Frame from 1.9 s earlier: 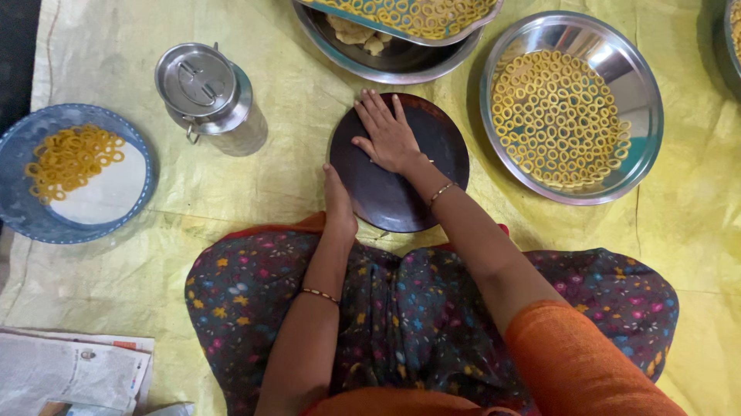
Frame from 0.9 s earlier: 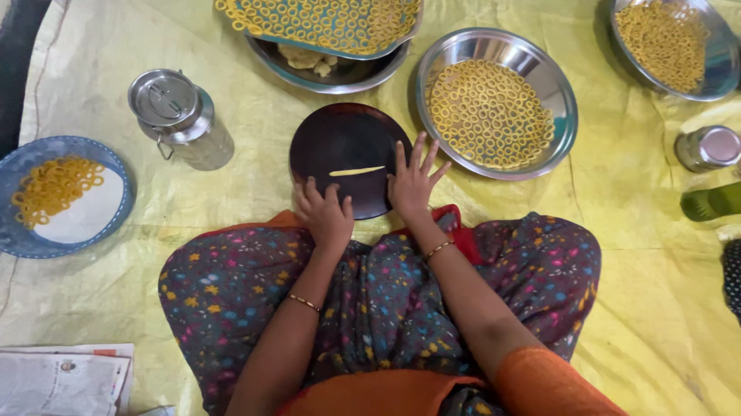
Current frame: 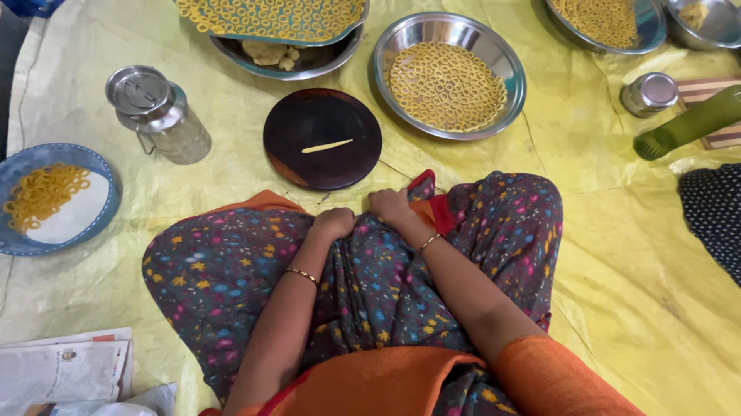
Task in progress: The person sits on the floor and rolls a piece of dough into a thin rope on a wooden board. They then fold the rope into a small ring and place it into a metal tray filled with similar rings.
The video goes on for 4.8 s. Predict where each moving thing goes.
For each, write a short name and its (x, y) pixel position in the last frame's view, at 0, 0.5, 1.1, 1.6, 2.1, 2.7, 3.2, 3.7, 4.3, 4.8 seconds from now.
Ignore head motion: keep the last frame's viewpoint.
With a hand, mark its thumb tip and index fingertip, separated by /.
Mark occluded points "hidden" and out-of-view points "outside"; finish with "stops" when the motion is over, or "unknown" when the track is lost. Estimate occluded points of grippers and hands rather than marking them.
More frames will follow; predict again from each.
left hand: (359, 218)/(350, 223) (358, 210)/(343, 222) (344, 188)/(340, 188) (346, 135)/(323, 111) (349, 141)/(327, 111) (343, 114)/(316, 90) (359, 149)/(341, 116) (361, 153)/(346, 120) (355, 115)/(334, 89) (374, 152)/(360, 120)
right hand: (375, 203)/(375, 201) (369, 206)/(374, 208) (362, 185)/(366, 186) (358, 159)/(364, 164) (357, 153)/(363, 161) (362, 142)/(367, 153) (370, 126)/(371, 139) (368, 127)/(368, 139) (375, 122)/(373, 136) (391, 112)/(386, 126)

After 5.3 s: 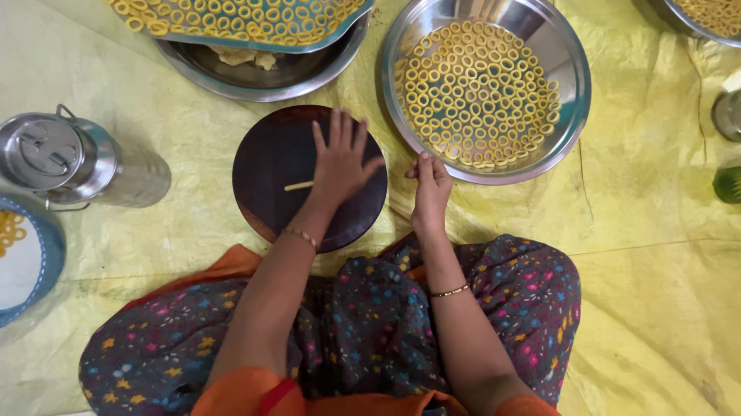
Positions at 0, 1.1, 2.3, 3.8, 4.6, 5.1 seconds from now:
yellow dough rope: (326, 181) (337, 206) (328, 185) (321, 175) (324, 177) (326, 205)
left hand: (383, 161)/(363, 119) (385, 206)/(371, 160) (353, 170)/(332, 127) (316, 145)/(279, 110) (323, 150)/(287, 116) (355, 220)/(337, 175)
right hand: (426, 153)/(415, 165) (421, 159)/(410, 167) (411, 160)/(396, 172) (402, 162)/(389, 176) stops

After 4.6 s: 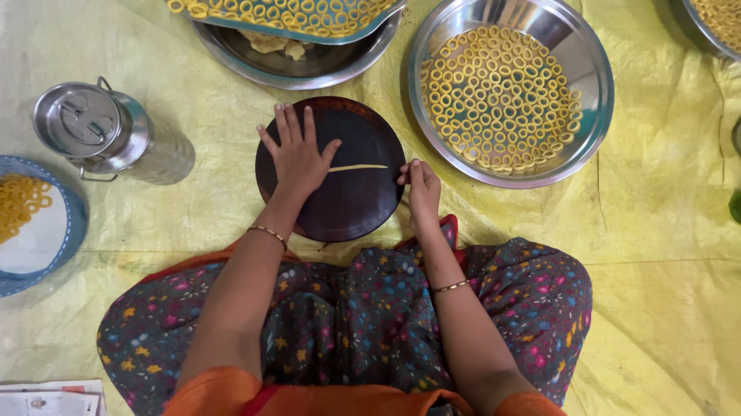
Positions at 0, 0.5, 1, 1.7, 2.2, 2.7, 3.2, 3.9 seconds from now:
yellow dough rope: (338, 169) (338, 196) (333, 175) (336, 172) (336, 185) (334, 165) (342, 189) (342, 195)
left hand: (339, 142)/(307, 107) (366, 213)/(351, 167) (391, 155)/(369, 112) (401, 161)/(382, 118) (402, 202)/(392, 155) (405, 142)/(387, 101) (412, 206)/(404, 162) (389, 216)/(376, 171)
right hand: (416, 160)/(403, 171) (417, 160)/(402, 172) (422, 157)/(407, 168) (426, 158)/(410, 164) (445, 157)/(429, 158) (449, 159)/(435, 159) (451, 158)/(437, 157) (445, 160)/(430, 160)

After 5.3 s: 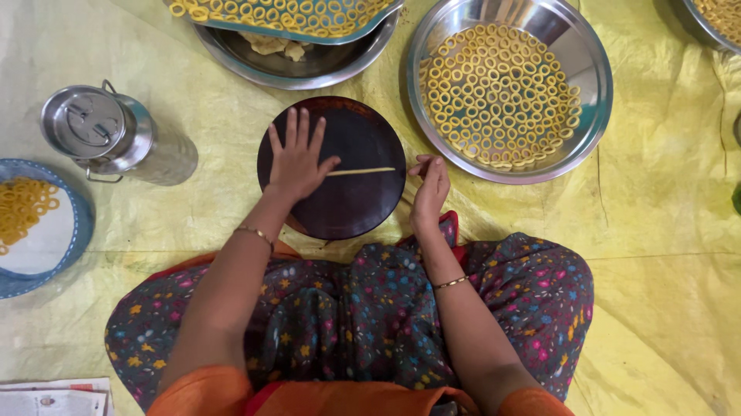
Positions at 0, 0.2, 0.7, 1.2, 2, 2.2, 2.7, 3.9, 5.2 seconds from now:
yellow dough rope: (336, 173) (337, 192) (332, 161) (329, 186) (324, 184) (321, 183) (324, 182) (327, 166) (329, 191)
left hand: (338, 158)/(321, 117) (340, 203)/(327, 159) (330, 135)/(308, 97) (204, 163)/(158, 146) (213, 168)/(203, 163) (212, 168)/(198, 164) (194, 173)/(180, 176) (185, 174)/(193, 177) (192, 171)/(195, 174)
right hand: (440, 157)/(418, 159) (440, 159)/(417, 160) (436, 158)/(416, 160) (391, 159)/(409, 138) (247, 192)/(244, 146) (245, 193)/(241, 146) (245, 188)/(242, 144) (256, 157)/(254, 116) (293, 203)/(300, 160)

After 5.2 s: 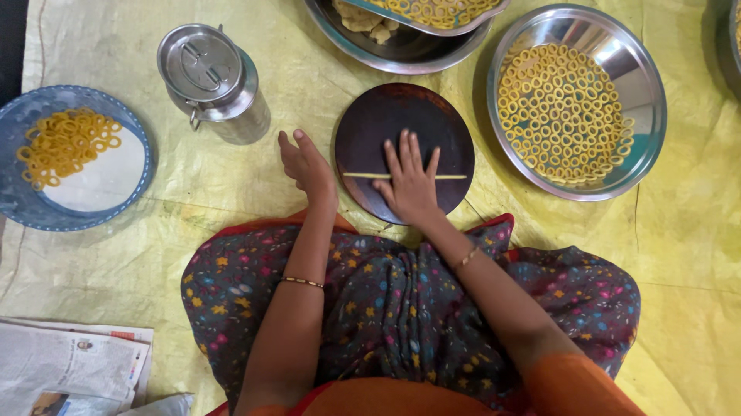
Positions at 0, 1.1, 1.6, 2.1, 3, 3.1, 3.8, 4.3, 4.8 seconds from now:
yellow dough rope: (404, 177) (406, 164) (406, 162) (404, 162) (404, 162) (404, 169) (404, 169) (404, 154) (404, 180)
left hand: (297, 131)/(280, 134) (301, 134)/(288, 137) (304, 134)/(292, 135) (304, 135)/(291, 134) (311, 137)/(294, 136) (312, 136)/(294, 136) (315, 138)/(297, 135) stops
right hand: (374, 181)/(389, 142) (358, 218)/(365, 172) (353, 216)/(360, 170) (371, 195)/(385, 151) (385, 206)/(402, 163) (387, 218)/(403, 176) (390, 217)/(406, 176) (409, 177)/(431, 139) (414, 228)/(433, 187)

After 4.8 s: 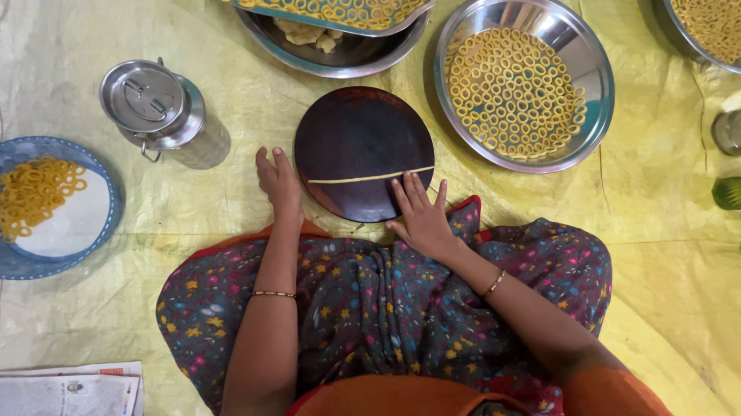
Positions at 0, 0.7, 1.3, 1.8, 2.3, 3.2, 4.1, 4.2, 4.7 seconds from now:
yellow dough rope: (370, 178) (367, 155) (367, 161) (372, 170) (370, 169) (365, 155) stops
left hand: (277, 150)/(262, 148) (278, 149)/(262, 148) (278, 150)/(263, 149) (276, 151)/(262, 150) (279, 152)/(265, 151) (282, 154)/(278, 152) (279, 154)/(259, 154) stops
right hand: (386, 223)/(398, 180) (366, 179)/(379, 139) (372, 193)/(383, 152) (399, 212)/(411, 173) (389, 199)/(404, 159) (355, 185)/(368, 143) (330, 188)/(335, 146) (329, 198)/(335, 156) (326, 198)/(338, 155)

